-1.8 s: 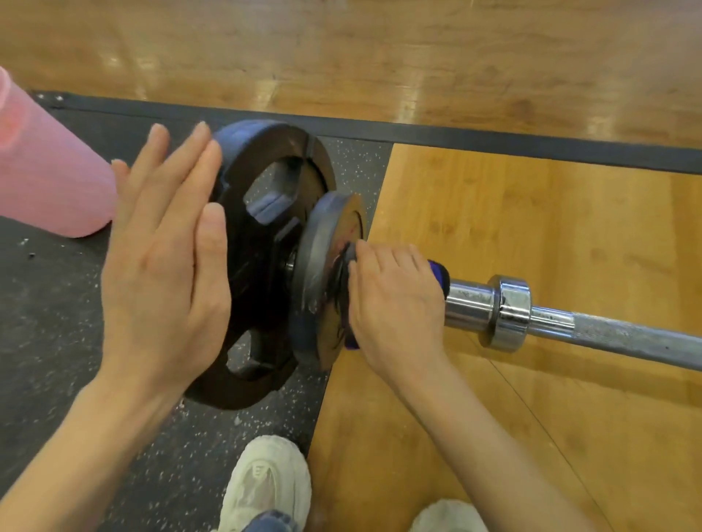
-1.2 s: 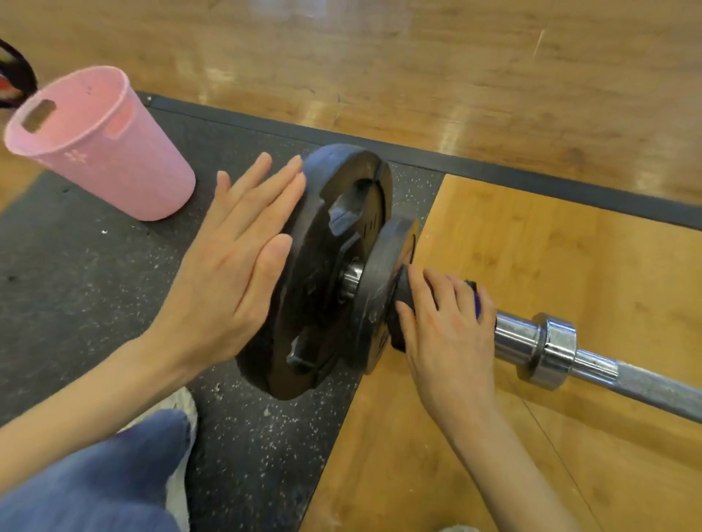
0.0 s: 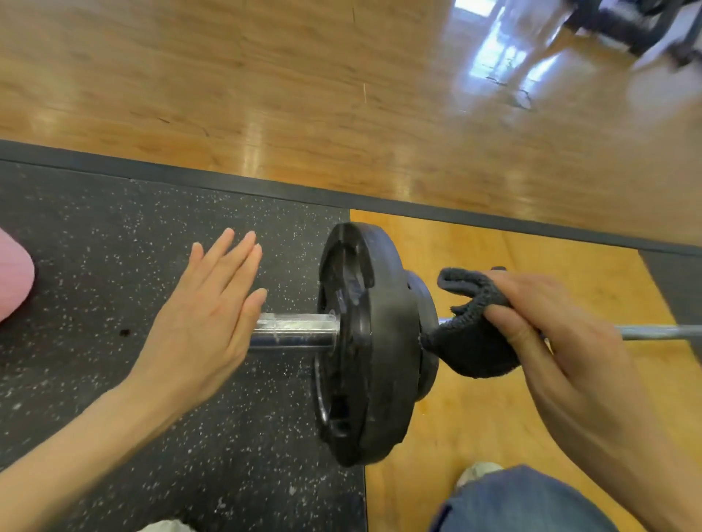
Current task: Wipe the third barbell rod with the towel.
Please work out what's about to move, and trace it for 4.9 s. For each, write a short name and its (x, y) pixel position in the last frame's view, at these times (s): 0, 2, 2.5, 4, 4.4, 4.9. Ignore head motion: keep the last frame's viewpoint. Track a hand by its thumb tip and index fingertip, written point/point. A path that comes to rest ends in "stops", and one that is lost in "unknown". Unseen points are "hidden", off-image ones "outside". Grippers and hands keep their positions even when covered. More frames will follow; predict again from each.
dark grey and blue towel: (474, 327) hidden (326, 310) (288, 326) (279, 322) (288, 331)
left hand: (262, 285)/(251, 247) (271, 290)/(277, 293) (273, 282)/(282, 287) (235, 306)/(257, 280) (225, 325)/(249, 293) (224, 353)/(235, 304)

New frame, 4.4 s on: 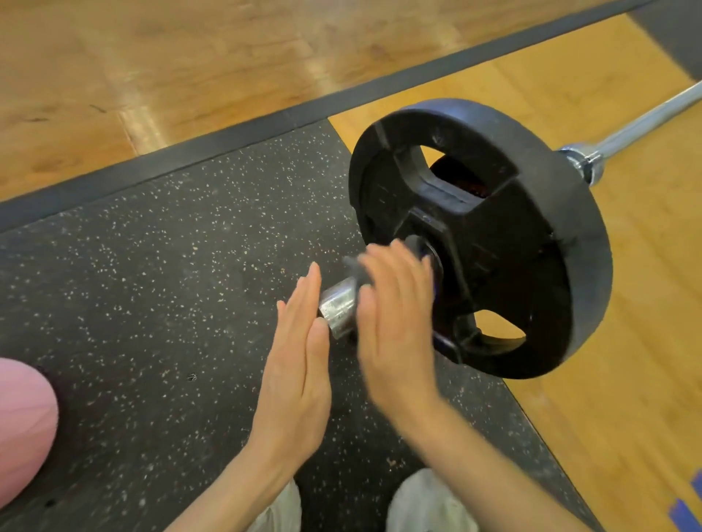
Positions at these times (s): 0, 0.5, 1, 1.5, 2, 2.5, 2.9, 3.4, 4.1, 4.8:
dark grey and blue towel: (367, 280) (379, 283) (353, 295) (334, 248) (294, 217) (327, 217) (300, 234) (330, 261) (347, 319) (403, 338)
left hand: (320, 316)/(315, 266) (351, 347)/(310, 287) (363, 363)/(311, 297) (350, 303)/(282, 246) (308, 270)/(269, 218) (306, 265)/(263, 214) (311, 270)/(272, 220) (345, 317)/(290, 257) (372, 381)/(314, 303) (396, 430)/(340, 337)
right hand: (365, 284)/(357, 262) (386, 272)/(375, 239) (354, 297)/(338, 273) (352, 198)/(350, 223) (290, 213)/(286, 203) (332, 191)/(322, 189) (306, 225)/(297, 219) (325, 240)/(314, 240) (353, 303)/(334, 289) (411, 289)/(406, 284)

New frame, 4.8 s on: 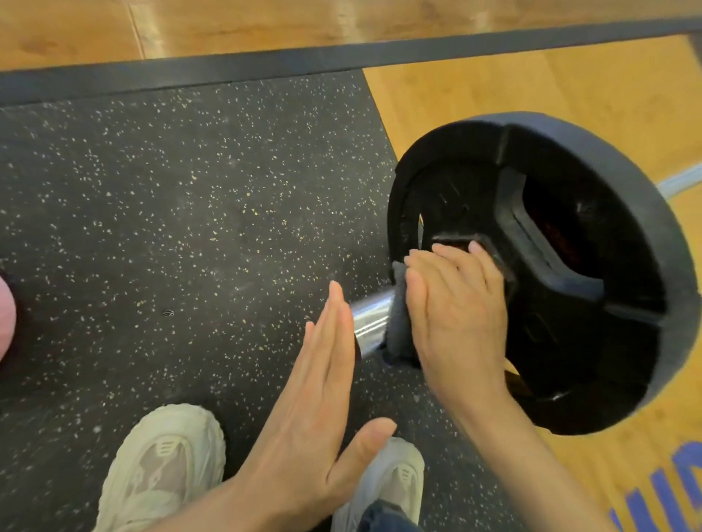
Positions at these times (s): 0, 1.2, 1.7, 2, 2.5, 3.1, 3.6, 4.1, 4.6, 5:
dark grey and blue towel: (406, 314) (365, 354) (406, 348) (423, 351) (391, 315) (339, 229) (320, 167) (299, 107) (315, 85) (299, 67)
left hand: (391, 403)/(345, 299) (386, 422)/(340, 317) (366, 400)/(322, 304) (371, 393)/(328, 297) (395, 398)/(358, 304) (355, 289)/(306, 217) (328, 191)/(274, 133) (306, 162)/(267, 101) (291, 92)/(252, 46) (275, 104)/(233, 57)
right hand: (428, 264)/(419, 260) (381, 319)/(364, 317) (413, 291)/(418, 326) (443, 311)/(419, 309) (411, 253)/(401, 284) (344, 208)/(334, 190) (339, 126)/(329, 127) (307, 98)/(306, 64) (301, 112)/(323, 56) (276, 87)/(271, 42)

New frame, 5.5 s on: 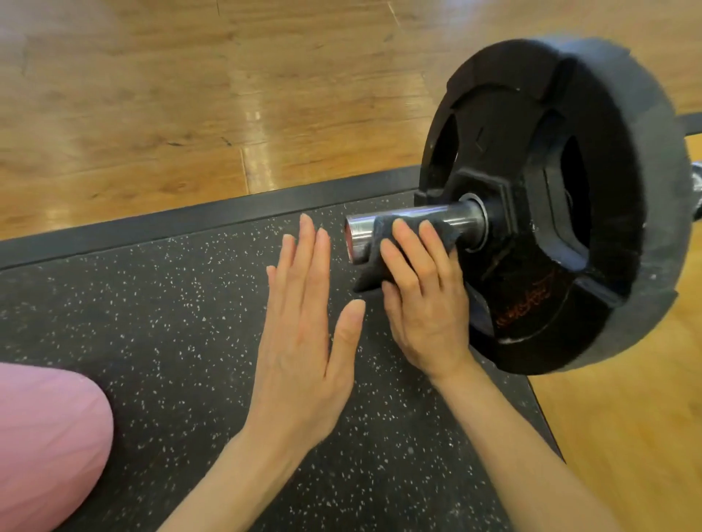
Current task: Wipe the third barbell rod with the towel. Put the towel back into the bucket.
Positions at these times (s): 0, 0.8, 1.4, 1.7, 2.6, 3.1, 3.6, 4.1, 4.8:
dark grey and blue towel: (395, 250) (386, 229) (391, 267) (387, 281) hidden hidden hidden hidden hidden
left hand: (356, 293)/(321, 228) (357, 282)/(329, 221) (348, 270)/(329, 216) (339, 291)/(329, 234) unknown
right hand: (388, 271)/(392, 231) (390, 179)/(405, 223) (366, 220)/(397, 253) (371, 252)/(378, 246) unknown

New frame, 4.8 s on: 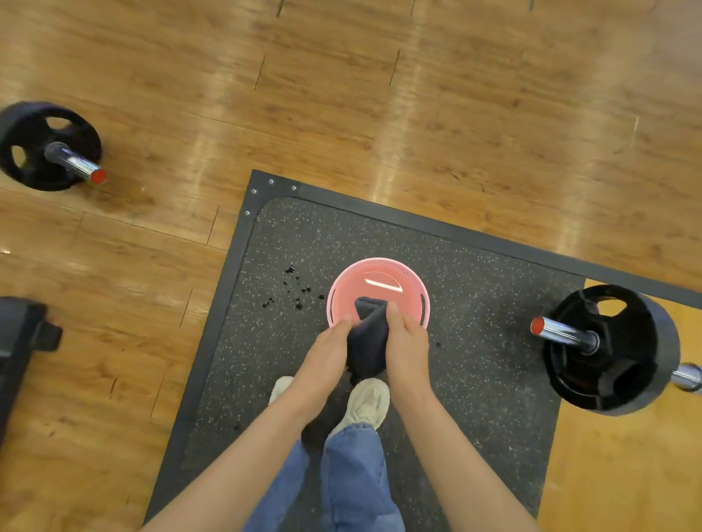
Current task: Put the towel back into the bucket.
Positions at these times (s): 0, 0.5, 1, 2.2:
dark grey and blue towel: (369, 338) (321, 343) (314, 340) (336, 318)
left hand: (349, 321)/(370, 329) (310, 337)/(328, 335) (316, 339)/(307, 333) (279, 306)/(288, 298)
right hand: (391, 306)/(364, 310) (315, 313)/(305, 324) (333, 333)/(320, 329) (372, 326)/(380, 322)

